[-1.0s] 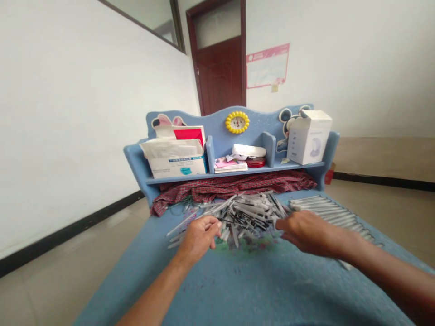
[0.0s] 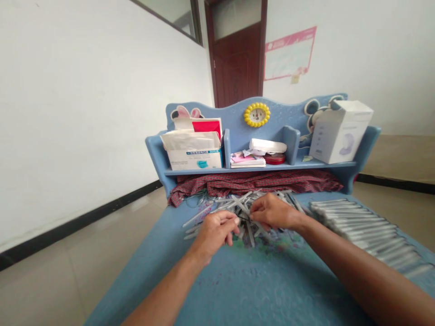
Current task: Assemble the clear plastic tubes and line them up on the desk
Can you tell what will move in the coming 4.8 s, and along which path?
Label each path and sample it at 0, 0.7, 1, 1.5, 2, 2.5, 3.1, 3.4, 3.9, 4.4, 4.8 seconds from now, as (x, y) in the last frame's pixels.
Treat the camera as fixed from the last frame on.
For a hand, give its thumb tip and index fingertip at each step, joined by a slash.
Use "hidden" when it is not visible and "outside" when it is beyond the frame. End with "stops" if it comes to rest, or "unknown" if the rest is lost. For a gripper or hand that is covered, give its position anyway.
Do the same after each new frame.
clear plastic pen tube: hidden (205, 203) (205, 208) (201, 208) (202, 208) (212, 210) (214, 208) (217, 209) (221, 210) stops
thin black ink refill: hidden hidden (245, 217) (232, 219) (231, 218) hidden hidden hidden hidden hidden hidden
left hand: (239, 220)/(240, 223) (212, 203)/(211, 206) (204, 204)/(205, 206) (201, 204)/(201, 207) (202, 205)/(203, 207) (219, 208)/(219, 211) (216, 206)/(217, 208) (217, 205)/(220, 209) (219, 206)/(222, 210) stops
right hand: (252, 217)/(253, 224) (259, 223)/(260, 225) (260, 222)/(259, 229) (256, 229)/(257, 235) (255, 228)/(256, 235) (245, 224)/(246, 230) (240, 229)/(244, 233) (248, 238)/(248, 240) (250, 242)/(246, 241) (249, 239)/(249, 244) (249, 236)/(247, 237)

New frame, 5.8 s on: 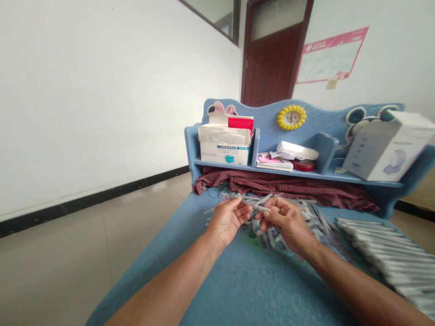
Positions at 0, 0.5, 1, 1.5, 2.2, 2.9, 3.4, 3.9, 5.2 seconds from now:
clear plastic pen tube: (249, 204) (244, 202) (238, 200) (243, 201) (247, 204) (250, 209) (247, 206) stops
left hand: (242, 198)/(243, 201) (239, 197)/(238, 199) (241, 197)/(241, 199) (242, 198)/(241, 199) (246, 200)/(246, 201) (253, 205)/(253, 206) (250, 202)/(249, 204) (251, 202)/(249, 203) (247, 201)/(246, 202)
right hand: (264, 212)/(267, 211) (265, 212)/(268, 213) (266, 226)/(264, 227) (290, 212)/(286, 215) (290, 220)/(287, 223) (272, 214)/(273, 215) (265, 222)/(271, 221) (266, 215)/(266, 213) (261, 213)/(265, 227)

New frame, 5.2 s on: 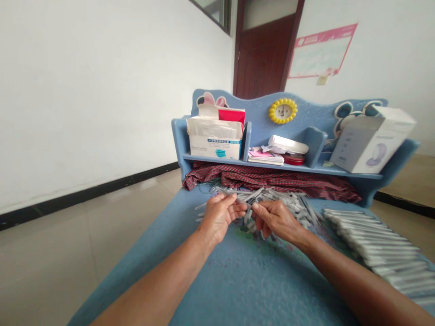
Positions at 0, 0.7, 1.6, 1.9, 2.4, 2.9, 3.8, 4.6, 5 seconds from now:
clear plastic pen tube: (237, 201) (236, 200) (235, 194) (236, 193) (236, 193) (236, 193) (234, 192) (240, 208) (237, 214)
left hand: (237, 196)/(236, 197) (238, 196)/(236, 197) (240, 196)/(239, 197) (239, 194)/(240, 191) (240, 195)/(241, 191) (240, 193)/(240, 192) (235, 188)/(238, 188) (246, 198)/(249, 202) (247, 201)/(251, 207)
right hand: (251, 208)/(256, 221) (250, 209)/(255, 214) (251, 208)/(256, 219) (255, 206)/(257, 218) (255, 209)/(257, 217) (255, 209)/(255, 221) (284, 194)/(286, 201) (275, 230)/(273, 234) (260, 228)/(258, 231)

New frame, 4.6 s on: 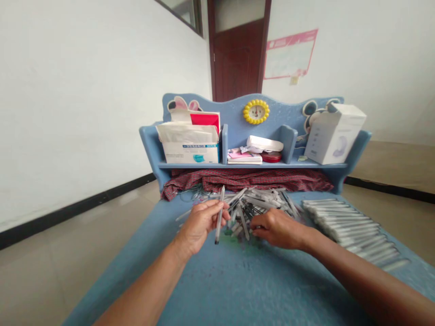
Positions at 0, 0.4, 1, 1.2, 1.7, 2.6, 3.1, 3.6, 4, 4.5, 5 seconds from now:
clear plastic pen tube: (220, 216) (218, 222) (216, 231) (221, 233) (226, 237) (233, 232) (239, 215) (302, 180) (342, 210) hidden hidden
clear pen cap: hidden hidden hidden (256, 212) (248, 221) (247, 222) (248, 203) (302, 178) hidden hidden hidden
left hand: (225, 205)/(229, 208) (227, 208)/(231, 212) (231, 215)/(235, 222) (234, 221)/(238, 232) (240, 232)/(243, 243) (245, 231)/(241, 244) (243, 216)/(241, 227) (243, 215)/(243, 213) (246, 226)/(243, 225) (243, 224)/(241, 225) (234, 219)/(234, 223)
right hand: (257, 232)/(256, 236) (244, 232)/(242, 235) (251, 220)/(250, 223) (255, 215)/(255, 215) (256, 221)/(254, 219) (254, 218)/(254, 220) (246, 210)/(242, 208) (301, 190)/(302, 194) (352, 213)/(345, 216) (355, 217)/(344, 221) (272, 233)/(272, 233)

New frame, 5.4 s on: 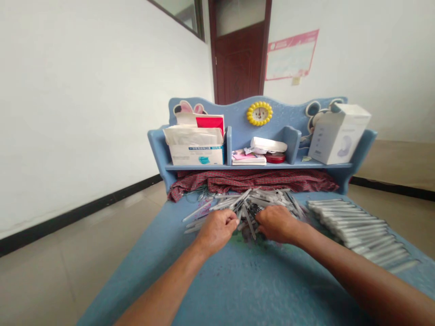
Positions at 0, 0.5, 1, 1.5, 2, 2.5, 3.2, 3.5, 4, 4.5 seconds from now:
clear plastic pen tube: hidden hidden (244, 233) (231, 230) hidden hidden hidden (226, 202) (226, 207) (223, 220)
left hand: (238, 222)/(239, 228) (239, 223)/(239, 229) (243, 219)/(242, 227) (236, 211)/(238, 216) (226, 208)/(230, 208) (226, 212)/(227, 212) (239, 224)/(241, 232) (233, 204)/(237, 207) (232, 208)/(236, 212) (234, 206)/(236, 211)
right hand: (261, 227)/(263, 225) (249, 233)/(256, 233) (245, 237)/(249, 247) (263, 231)/(266, 229) (263, 213)/(266, 216) (270, 207)/(269, 210) (264, 211)/(257, 210) (251, 225)/(251, 229) (242, 234)/(239, 235) (248, 224)/(245, 221)

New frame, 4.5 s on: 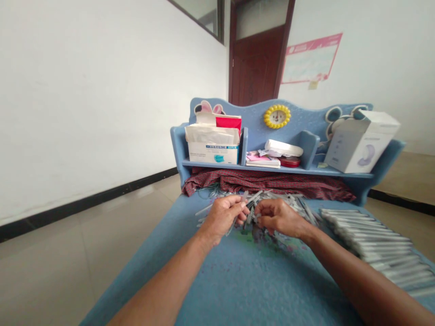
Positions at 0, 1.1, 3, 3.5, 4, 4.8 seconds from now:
clear plastic pen tube: (237, 216) (226, 204) (251, 214) (254, 243) (249, 229) (234, 210)
left hand: (248, 204)/(250, 209) (222, 187)/(215, 176) (254, 213)/(255, 199) (259, 216)/(257, 200) (252, 207)/(247, 194) (236, 192)/(228, 186)
right hand: (261, 222)/(258, 219) (234, 239)/(236, 239) unknown

